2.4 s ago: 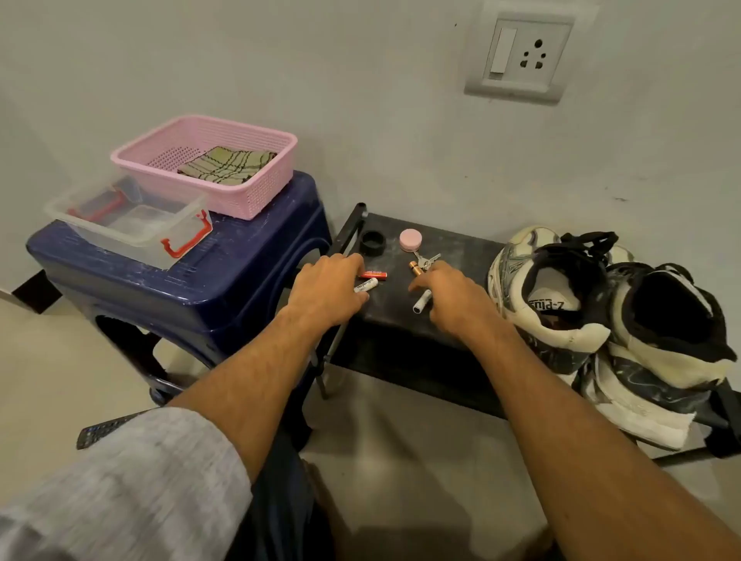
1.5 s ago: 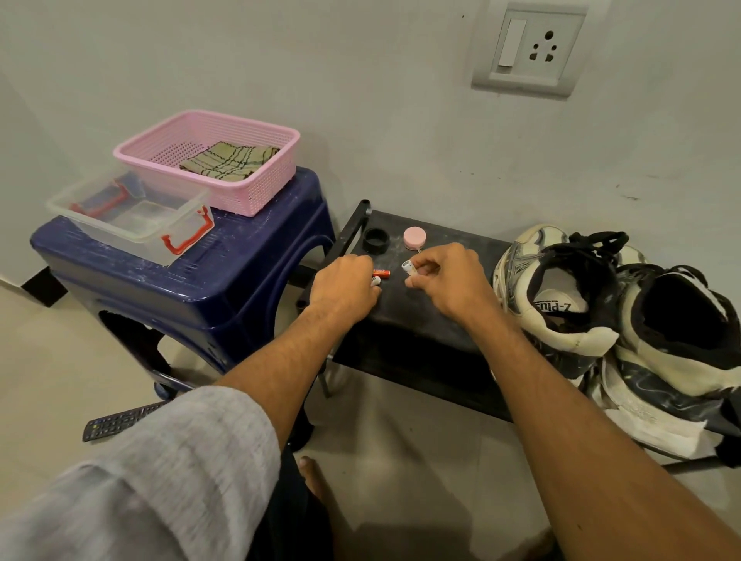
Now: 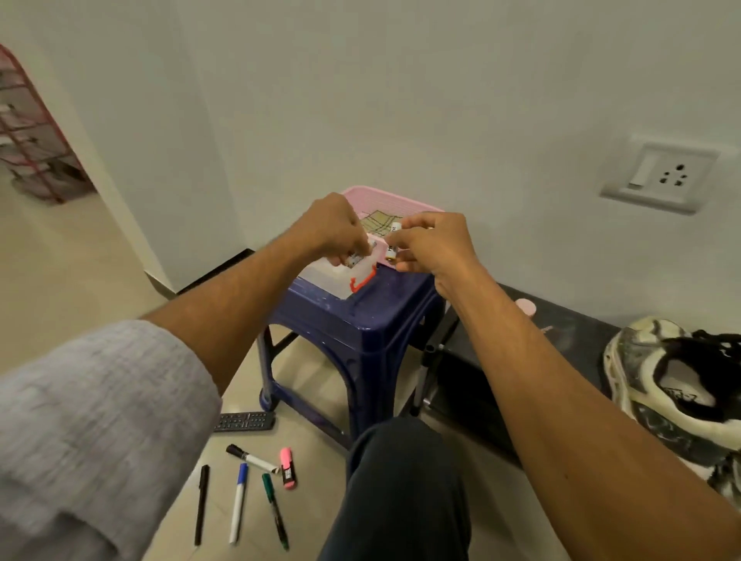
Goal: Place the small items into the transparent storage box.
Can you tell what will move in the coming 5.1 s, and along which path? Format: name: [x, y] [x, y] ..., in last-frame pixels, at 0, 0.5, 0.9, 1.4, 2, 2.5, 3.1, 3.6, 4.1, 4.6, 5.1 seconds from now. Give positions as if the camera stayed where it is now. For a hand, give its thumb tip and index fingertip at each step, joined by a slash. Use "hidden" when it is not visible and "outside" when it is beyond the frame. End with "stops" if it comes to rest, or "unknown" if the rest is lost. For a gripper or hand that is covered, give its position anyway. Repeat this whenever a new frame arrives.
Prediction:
white battery: [351, 260] [332, 260] [339, 268] [342, 271] hidden hidden hidden hidden hidden hidden hidden
white battery: [391, 253] [355, 255] [351, 268] hidden hidden hidden hidden hidden hidden hidden hidden
red battery: [488, 331] [488, 331] [488, 331] [488, 331] [488, 331] [488, 331] [488, 331] [494, 329] [490, 330] [491, 330] [498, 302]
copper and black battery: [541, 335] [541, 335] [541, 335] [541, 335] [541, 335] [541, 335] [541, 335] [530, 332] [528, 330] [522, 320] [539, 315]
left hand: [366, 251]/[358, 249] [347, 252]/[340, 245] [344, 259]/[343, 255] [350, 262]/[346, 256] [352, 265]/[351, 257] [367, 222]/[372, 220] [497, 308]/[499, 308] [497, 328]/[496, 317] [494, 334]/[493, 319] [493, 332]/[492, 323] [497, 304]/[496, 301]
right hand: [386, 243]/[397, 230] [354, 244]/[360, 237] [347, 251]/[359, 238] [358, 248]/[359, 244] [383, 247]/[383, 243] [432, 254]/[434, 247] [541, 325]/[539, 319] [530, 336]/[533, 331] [528, 337]/[530, 324] [523, 329]/[521, 316] [538, 319]/[540, 314]

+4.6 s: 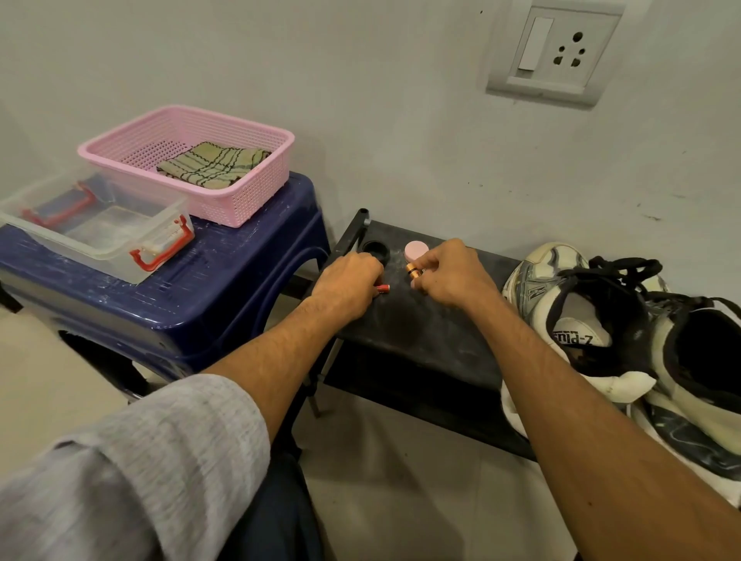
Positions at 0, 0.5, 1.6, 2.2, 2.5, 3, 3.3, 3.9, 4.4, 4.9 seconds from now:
red battery: [382, 288] [372, 257] [89, 195] [116, 208] [129, 220] [142, 224] [151, 225] [140, 227] stops
copper and black battery: [413, 272] [420, 268] [132, 174] [141, 219] [150, 231] [161, 232] [161, 232] [161, 232] hidden hidden
left hand: [382, 290]/[382, 279] [369, 259]/[370, 256] [90, 201]/[88, 181] [117, 208]/[113, 183] [129, 211]/[125, 191] [140, 226]/[136, 199] [149, 220]/[142, 196] [122, 212]/[134, 188] [228, 192]/[238, 177] [369, 257]/[379, 249]
right hand: [415, 282]/[415, 266] [419, 274]/[421, 267] [119, 197]/[108, 152] [116, 205]/[128, 192] [132, 212]/[139, 187] [143, 189]/[144, 178] [162, 190]/[148, 185] [164, 189]/[139, 188] [300, 191]/[297, 192] [432, 253]/[431, 251]

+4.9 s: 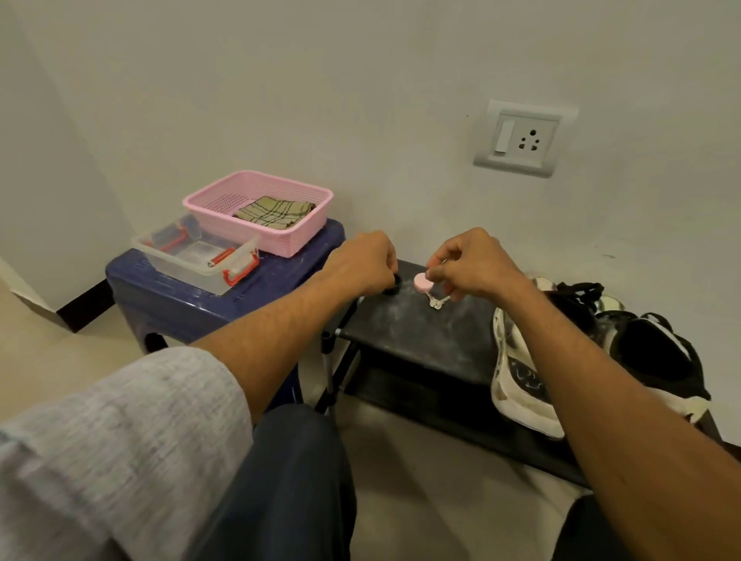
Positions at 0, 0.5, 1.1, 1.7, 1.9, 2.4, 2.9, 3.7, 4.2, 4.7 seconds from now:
small silver keys: [437, 301] [433, 299] [433, 302] [433, 309] [431, 305] [427, 287] [422, 289] [366, 236] [213, 205] [197, 238]
black tape roll: [394, 282] [394, 282] [394, 282] [394, 282] [394, 282] [391, 283] [392, 284] [328, 233] [172, 226] [180, 233]
left hand: [387, 278]/[394, 273] [386, 293]/[395, 284] [392, 303]/[397, 289] [390, 301]/[395, 287] [390, 296]/[394, 283] [394, 289]/[390, 267] [398, 289]/[388, 271] [329, 247]/[321, 229] [173, 236]/[163, 218] [178, 240]/[163, 220]
right hand: [433, 275]/[432, 274] [437, 302]/[435, 293] [436, 302]/[434, 297] [443, 303]/[437, 297] [441, 302]/[431, 295] [433, 283]/[425, 281] [426, 282]/[419, 279] [378, 234]/[370, 227] [226, 195]/[214, 189] [198, 228]/[186, 225]

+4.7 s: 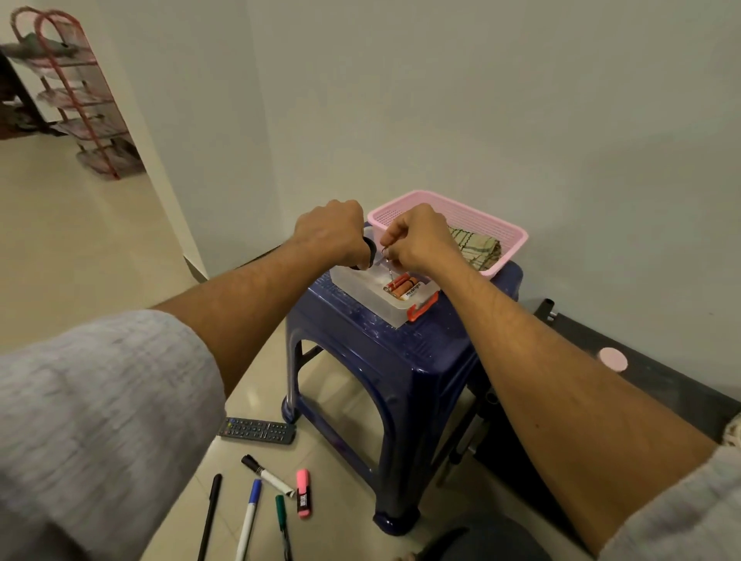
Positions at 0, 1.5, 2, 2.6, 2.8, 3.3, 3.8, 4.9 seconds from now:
small silver keys: [388, 261] [385, 282] stops
black tape roll: [367, 251] [376, 257] [377, 264] stops
small round pink jar: [613, 360] [613, 360] [613, 360] [613, 360] [613, 360] [618, 362] [610, 359] [458, 243]
left hand: [369, 260]/[357, 235] [374, 259]/[364, 235] [372, 256]/[374, 238] [527, 249]/[529, 237] [584, 295]/[591, 283] [602, 358]/[605, 338] [589, 368]/[593, 345] [393, 269]/[399, 243]
right hand: [389, 251]/[383, 247] [405, 256]/[395, 249] [409, 248]/[399, 240] [556, 278]/[556, 264] [620, 326]/[622, 310] [633, 376]/[632, 350] [610, 374]/[609, 347] [466, 269]/[446, 225]

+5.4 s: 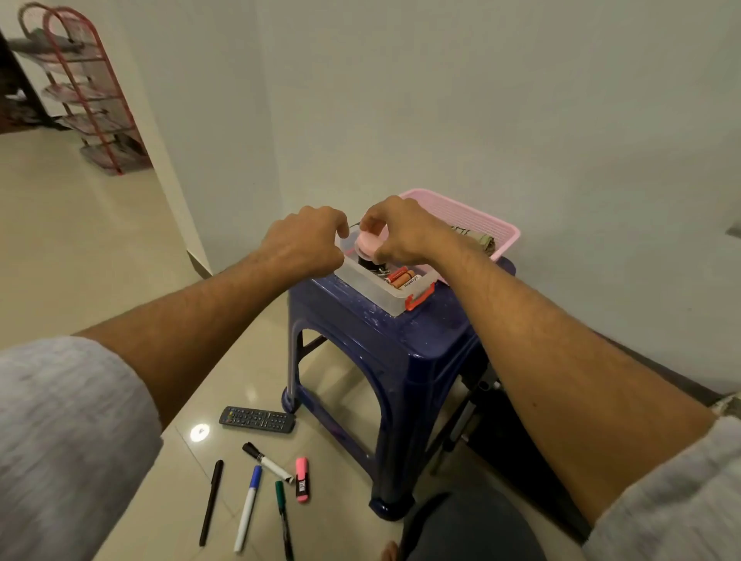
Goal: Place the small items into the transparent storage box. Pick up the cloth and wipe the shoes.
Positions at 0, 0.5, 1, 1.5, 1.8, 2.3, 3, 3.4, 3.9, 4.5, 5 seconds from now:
small round pink jar: [369, 244] [358, 260] stops
green checked cloth: [476, 239] [476, 239] [476, 239] [476, 239] [476, 239] [476, 239] [476, 239] [473, 230] [478, 225] outside hidden
left hand: [328, 251]/[345, 229] [332, 253]/[345, 230] [337, 257]/[347, 233] [425, 266]/[436, 242] [494, 284]/[494, 257] [543, 317]/[542, 292] [451, 240]/[461, 222] [434, 233]/[444, 224] [437, 240]/[445, 235] [551, 219]/[558, 204] outside
right hand: [375, 263]/[361, 227] [367, 265]/[352, 247] [388, 265]/[376, 245] [461, 271]/[452, 251] [517, 293]/[510, 275] [582, 314]/[575, 291] [474, 231]/[475, 214] [457, 258]/[445, 243] [452, 238]/[454, 230] [613, 189]/[599, 188] outside

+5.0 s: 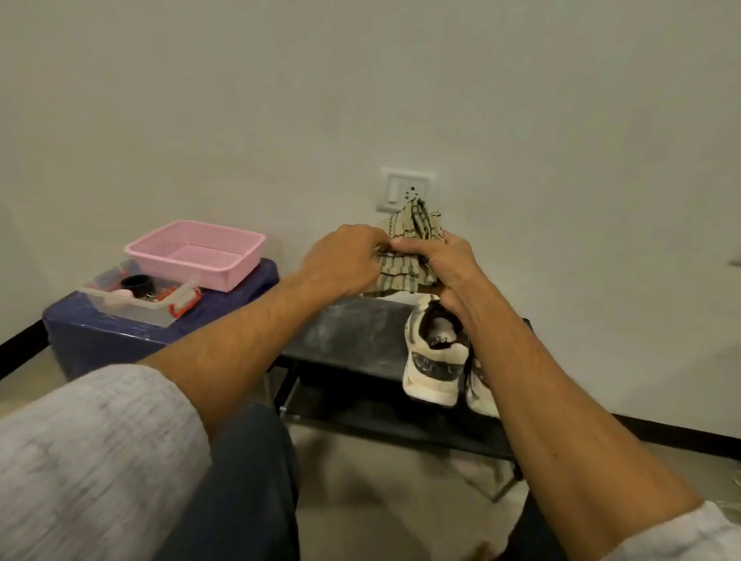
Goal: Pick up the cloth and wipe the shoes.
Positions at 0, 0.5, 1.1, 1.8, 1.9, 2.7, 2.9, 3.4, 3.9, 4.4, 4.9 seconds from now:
green checked cloth: [409, 246] [514, 294] [535, 285] [525, 287] [522, 287] [500, 288] [508, 287] [587, 297] [605, 298] [598, 297] [538, 303]
white and black sneaker: [435, 350] [435, 350] [440, 350] [422, 328] [408, 325] [344, 326] [349, 318] [342, 325] stops
white and black sneaker: [482, 387] [482, 387] [482, 387] [482, 387] [482, 387] [482, 387] [482, 387] [482, 387] [496, 366] [486, 364] [426, 364]
left hand: [372, 254]/[395, 239] [427, 325]/[440, 311] [467, 345]/[454, 331] [422, 319]/[421, 312] [413, 318]/[410, 309] [356, 333]/[354, 319] [371, 341]/[370, 311] [476, 332]/[466, 311] [504, 332]/[524, 310] [497, 320]/[516, 315] [431, 320]/[458, 315]
right hand: [386, 251]/[402, 240] [509, 287]/[516, 275] [534, 280]/[546, 267] [524, 280]/[534, 268] [521, 279]/[531, 268] [502, 280]/[510, 269] [508, 280]/[519, 267] [583, 292]/[596, 284] [602, 291]/[616, 281] [594, 291]/[608, 283] [534, 298]/[535, 285]

